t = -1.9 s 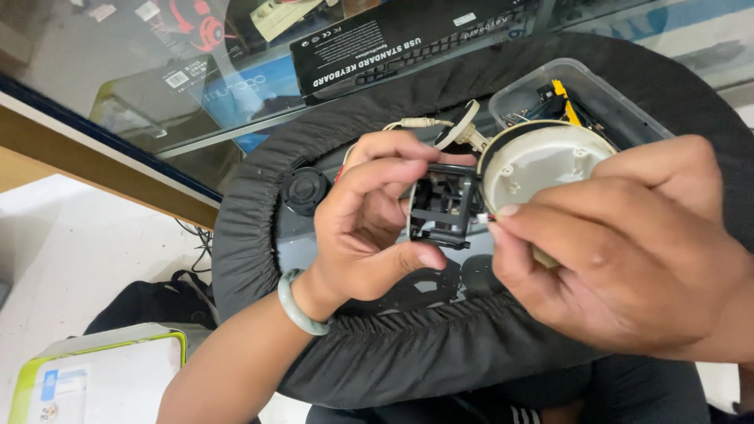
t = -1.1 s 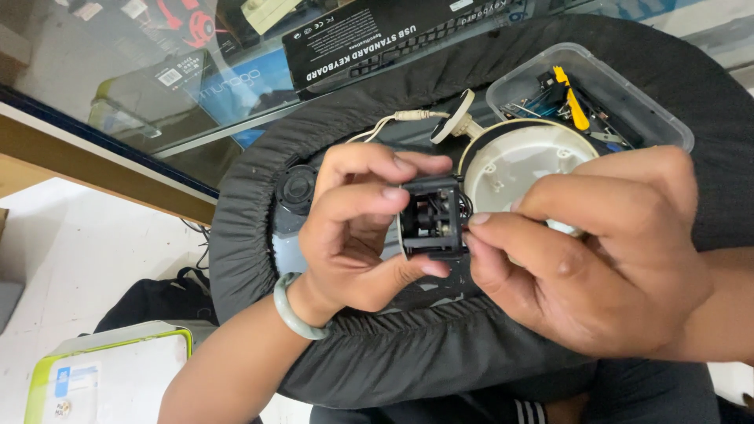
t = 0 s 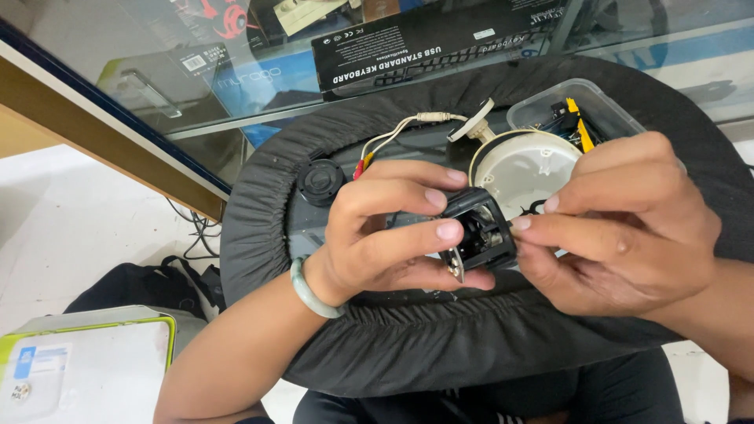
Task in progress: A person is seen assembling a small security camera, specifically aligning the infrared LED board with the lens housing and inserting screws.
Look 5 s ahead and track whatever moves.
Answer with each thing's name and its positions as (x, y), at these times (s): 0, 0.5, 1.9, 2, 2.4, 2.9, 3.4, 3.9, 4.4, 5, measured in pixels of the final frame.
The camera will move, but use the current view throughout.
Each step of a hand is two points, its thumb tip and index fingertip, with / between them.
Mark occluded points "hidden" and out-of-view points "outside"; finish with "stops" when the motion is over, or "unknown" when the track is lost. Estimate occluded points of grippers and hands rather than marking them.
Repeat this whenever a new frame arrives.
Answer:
black camera module with LED board: (476, 233) (475, 216) (476, 247) (476, 252) (479, 253) (478, 251) (479, 249) (480, 246) (482, 252) (478, 245)
cream camera housing with bracket and cable: (530, 179) (580, 177) (534, 192) (528, 194) (520, 193) (522, 191) (523, 190) (525, 187) (533, 188) (525, 185)
left hand: (480, 284)/(452, 227) (466, 270)/(450, 191) (475, 296)/(455, 237) (475, 298)/(456, 241) (478, 297)/(462, 249) (484, 292)/(457, 243) (486, 293)/(456, 241) (482, 290)/(459, 240) (458, 292)/(462, 250) (478, 287)/(457, 240)
right hand: (525, 236)/(527, 226) (528, 239)/(540, 226) (519, 267)/(527, 237) (521, 263)/(530, 236) (525, 265)/(526, 237) (522, 264)/(522, 237) (524, 259)/(524, 235) (524, 260)/(524, 234) (526, 269)/(530, 243) (524, 251)/(515, 229)

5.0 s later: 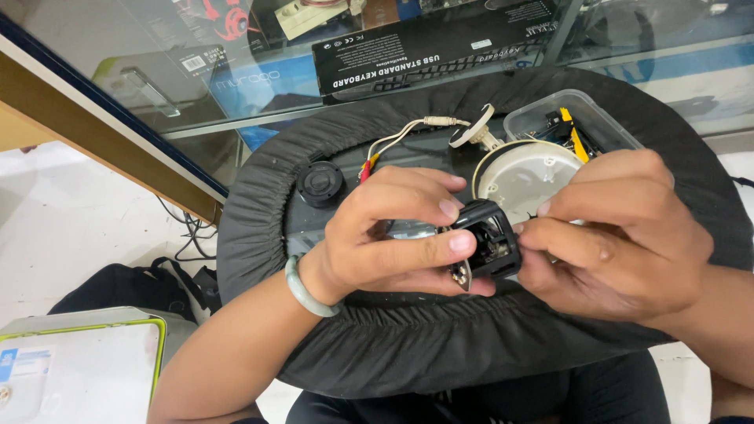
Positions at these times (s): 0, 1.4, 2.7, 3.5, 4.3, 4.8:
black camera module with LED board: (485, 244) (492, 248) (495, 231) (495, 237) (474, 189) (483, 191)
cream camera housing with bracket and cable: (530, 186) (538, 192) (569, 191) (566, 189) (611, 186) (590, 188)
left hand: (484, 285)/(466, 237) (484, 294)/(473, 238) (491, 280)/(475, 218) (490, 295)/(479, 222) (431, 203)/(482, 139) (447, 217)/(481, 140)
right hand: (529, 250)/(519, 230) (531, 264)/(538, 235) (544, 254)/(559, 235) (551, 245)/(565, 231) (579, 211)/(588, 209) (549, 227)/(560, 210)

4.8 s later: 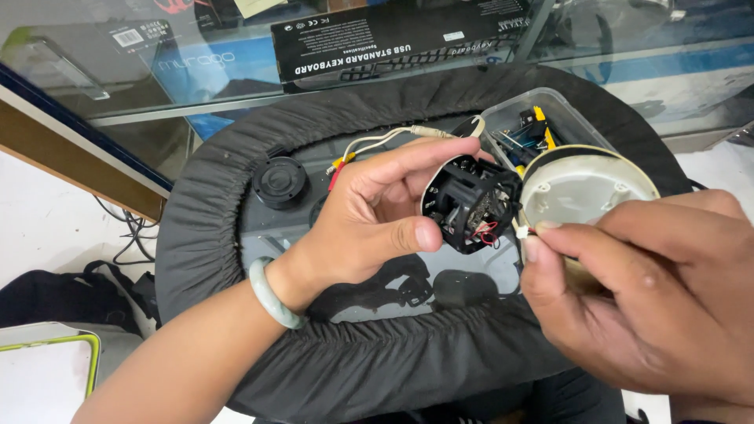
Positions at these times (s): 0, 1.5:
black camera module with LED board: (472, 205) (486, 216)
cream camera housing with bracket and cable: (587, 203) (559, 190)
left hand: (435, 235)/(469, 145) (494, 290)/(467, 170)
right hand: (540, 243)/(554, 226) (534, 209)/(556, 205)

